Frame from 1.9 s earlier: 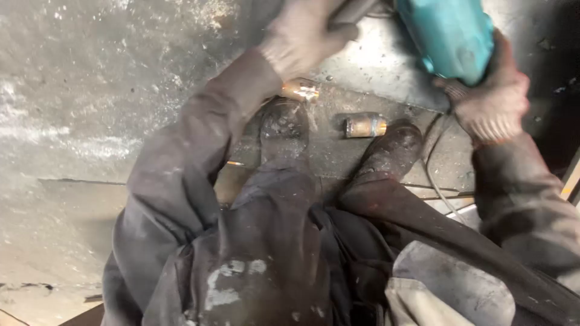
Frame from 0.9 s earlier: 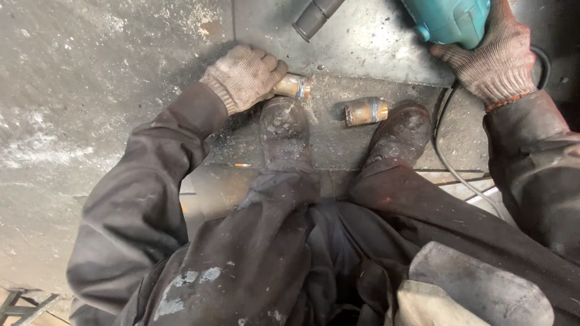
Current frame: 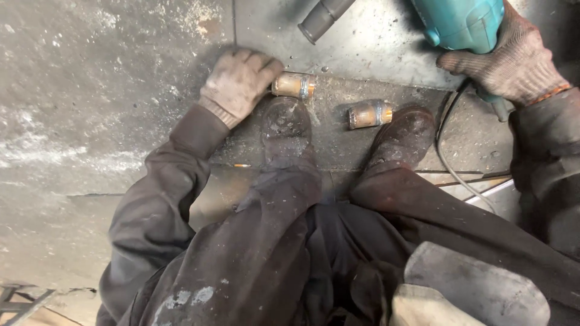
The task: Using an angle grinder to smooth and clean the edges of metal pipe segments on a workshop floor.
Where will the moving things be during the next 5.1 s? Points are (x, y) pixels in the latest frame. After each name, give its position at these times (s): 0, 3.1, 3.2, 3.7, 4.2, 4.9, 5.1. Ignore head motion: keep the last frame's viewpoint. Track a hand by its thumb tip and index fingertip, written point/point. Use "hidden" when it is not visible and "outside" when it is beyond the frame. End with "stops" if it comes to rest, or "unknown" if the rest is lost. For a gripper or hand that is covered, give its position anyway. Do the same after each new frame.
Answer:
teal angle grinder: (451, 14) (384, 70) (408, 66) (415, 57) (416, 62) (424, 56) (428, 58)
short welded metal pipe segment: (294, 86) (275, 81) stops
left hand: (267, 80)/(275, 65) (351, 127)/(354, 107) (351, 125)/(349, 109) (357, 125)/(354, 108) (361, 122)/(355, 106) (362, 124)/(361, 105) (367, 121)/(363, 107)

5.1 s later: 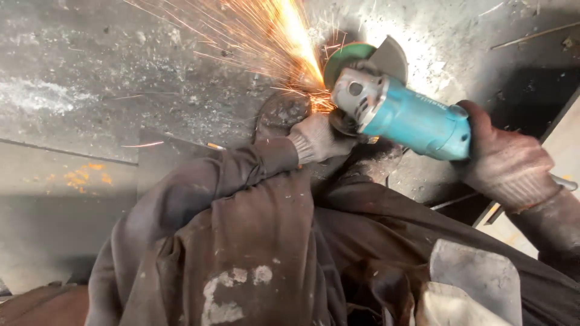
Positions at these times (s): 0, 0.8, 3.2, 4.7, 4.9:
right hand: (474, 173)/(484, 135) (428, 165)/(457, 103) unknown

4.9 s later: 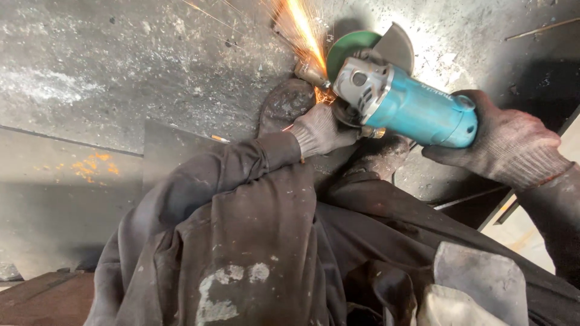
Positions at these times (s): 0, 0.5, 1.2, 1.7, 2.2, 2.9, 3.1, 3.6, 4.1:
teal angle grinder: (399, 101) (390, 102) (405, 100) (395, 106) (405, 108) (397, 112) (406, 108) (399, 111) (397, 113)
left hand: (358, 140)/(351, 121) (357, 137)/(354, 122) (360, 138)/(354, 123) (358, 143)/(354, 123) (361, 147)/(355, 130) (356, 149)/(355, 127) (357, 147)/(355, 132) (355, 148)/(351, 126) (355, 148)/(351, 128)

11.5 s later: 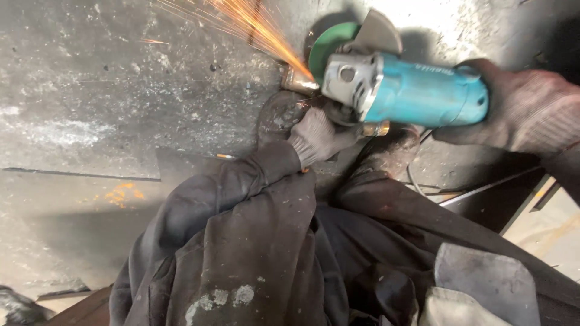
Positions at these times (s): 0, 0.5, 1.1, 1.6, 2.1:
teal angle grinder: (397, 87) (394, 83) (412, 103) (395, 86) (396, 86)
left hand: (361, 136)/(344, 131) (360, 133)/(350, 117) (367, 160)/(352, 138) (350, 155)/(344, 139) (347, 153)/(346, 128)

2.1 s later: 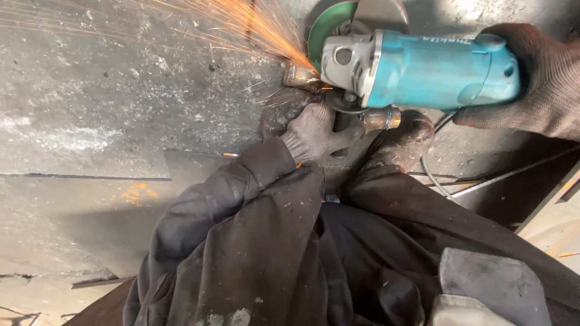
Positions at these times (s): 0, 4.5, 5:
teal angle grinder: (405, 68) (400, 87) (397, 92)
left hand: (352, 145)/(351, 117) (337, 137)/(339, 128) (347, 148)/(347, 134)

